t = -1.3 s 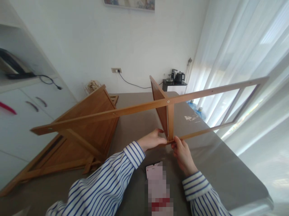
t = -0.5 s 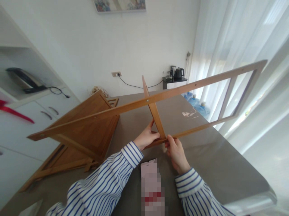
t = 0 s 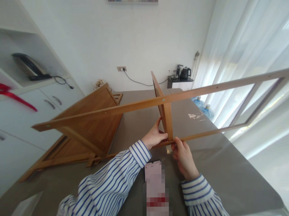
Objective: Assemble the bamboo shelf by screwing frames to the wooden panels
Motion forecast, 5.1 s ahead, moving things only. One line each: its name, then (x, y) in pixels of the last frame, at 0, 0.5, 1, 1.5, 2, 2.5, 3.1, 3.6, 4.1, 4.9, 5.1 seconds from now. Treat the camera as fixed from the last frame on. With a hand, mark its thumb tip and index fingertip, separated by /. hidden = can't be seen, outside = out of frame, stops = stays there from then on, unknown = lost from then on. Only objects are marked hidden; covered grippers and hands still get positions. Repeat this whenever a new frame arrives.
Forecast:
bamboo shelf frame with two attached panels: (159, 105) (168, 108) (171, 107) (172, 105) (170, 104) (169, 104) (167, 103) (172, 107) stops
right hand: (176, 138)/(175, 144) (176, 139)/(176, 145) (176, 138)/(175, 144) (176, 139)/(176, 145) (170, 143)/(173, 139) (170, 144)/(173, 140) (169, 145)/(173, 137) (170, 143)/(173, 141) (169, 144)/(173, 145) (170, 143)/(173, 142) (170, 144)/(173, 142)

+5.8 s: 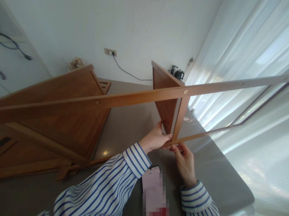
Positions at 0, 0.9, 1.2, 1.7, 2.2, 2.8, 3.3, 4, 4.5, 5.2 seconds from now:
bamboo shelf frame with two attached panels: (172, 100) (167, 101) (166, 102) (165, 106) (166, 110) (167, 107) (167, 102) (169, 105) (169, 105) (167, 102)
small metal hex key: (179, 148) (177, 149) hidden hidden hidden (183, 167) (176, 167) (171, 159) (168, 154) (172, 153)
left hand: (174, 136)/(169, 124) (174, 138)/(170, 125) (170, 149)/(162, 117) (167, 149)/(162, 149) (165, 149)/(160, 149) (164, 148)/(160, 149) (165, 148)/(160, 149) (163, 149)/(160, 151) (162, 149)/(161, 143) (164, 147)/(167, 140)
right hand: (173, 146)/(172, 145) (172, 147)/(170, 145) (174, 148)/(170, 147) (173, 152)/(169, 150) (175, 156)/(171, 151) (183, 154)/(176, 151) (177, 157)/(173, 154) (174, 162)/(169, 156) (174, 161)/(171, 159) (176, 160)/(174, 160)

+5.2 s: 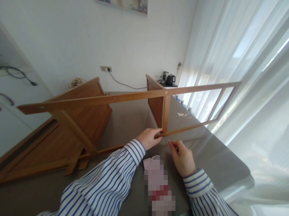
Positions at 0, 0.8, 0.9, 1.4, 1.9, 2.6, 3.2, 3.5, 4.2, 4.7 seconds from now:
right hand: (172, 145)/(171, 146) (170, 145)/(168, 146) (169, 145)/(168, 146) (170, 146)/(167, 146) (170, 147)/(167, 147) (170, 146)/(169, 149) (167, 144)/(166, 149) (167, 142)/(166, 145) (170, 147)/(168, 150) (168, 141)/(165, 143)

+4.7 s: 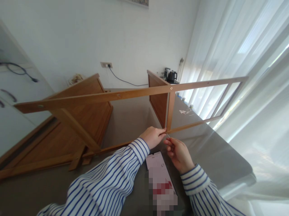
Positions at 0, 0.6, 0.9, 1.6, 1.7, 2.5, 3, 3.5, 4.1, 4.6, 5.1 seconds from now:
right hand: (170, 137)/(168, 140) (169, 139)/(168, 138) (170, 147)/(169, 140) (172, 140)/(170, 139) (172, 140)/(169, 140) (169, 139)/(166, 140) (171, 140)/(170, 137) (173, 144)/(169, 139) (171, 141)/(169, 139) (171, 141)/(167, 140) (169, 139)/(169, 139)

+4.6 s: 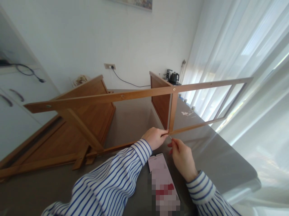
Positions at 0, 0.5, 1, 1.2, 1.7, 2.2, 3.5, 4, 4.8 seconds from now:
bamboo shelf frame with two attached panels: (165, 97) (165, 96) (166, 96) (166, 96) (165, 96) (165, 95) (167, 103) (166, 104) (162, 106)
small metal hex key: (171, 138) (171, 138) (172, 138) (172, 138) (172, 138) (171, 139) (184, 146) stops
left hand: (168, 136)/(169, 132) (168, 136)/(169, 133) (168, 136)/(170, 133) (168, 135)/(169, 132) (168, 135)/(169, 132) (168, 135)/(169, 132) (167, 139)/(167, 139) (166, 139)/(165, 139) (158, 139)/(156, 136)
right hand: (173, 143)/(169, 142) (171, 140)/(171, 141) (173, 143)/(172, 137) (172, 149)/(170, 140) (174, 143)/(171, 142) (174, 141)/(173, 141) (190, 145)/(184, 142) stops

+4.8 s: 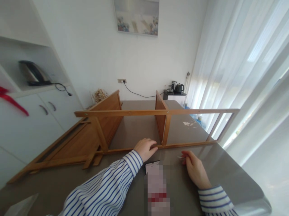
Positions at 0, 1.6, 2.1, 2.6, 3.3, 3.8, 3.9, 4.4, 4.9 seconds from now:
bamboo shelf frame with two attached panels: (162, 116) (165, 117) (171, 112) (160, 113) (160, 111) stops
left hand: (157, 147)/(156, 145) (113, 141)/(109, 137) (126, 124)/(124, 119) (123, 118)/(120, 115) (94, 147)/(90, 145) (78, 171)/(80, 160) (78, 169)/(80, 159) (99, 174)/(98, 172) outside/(66, 213)

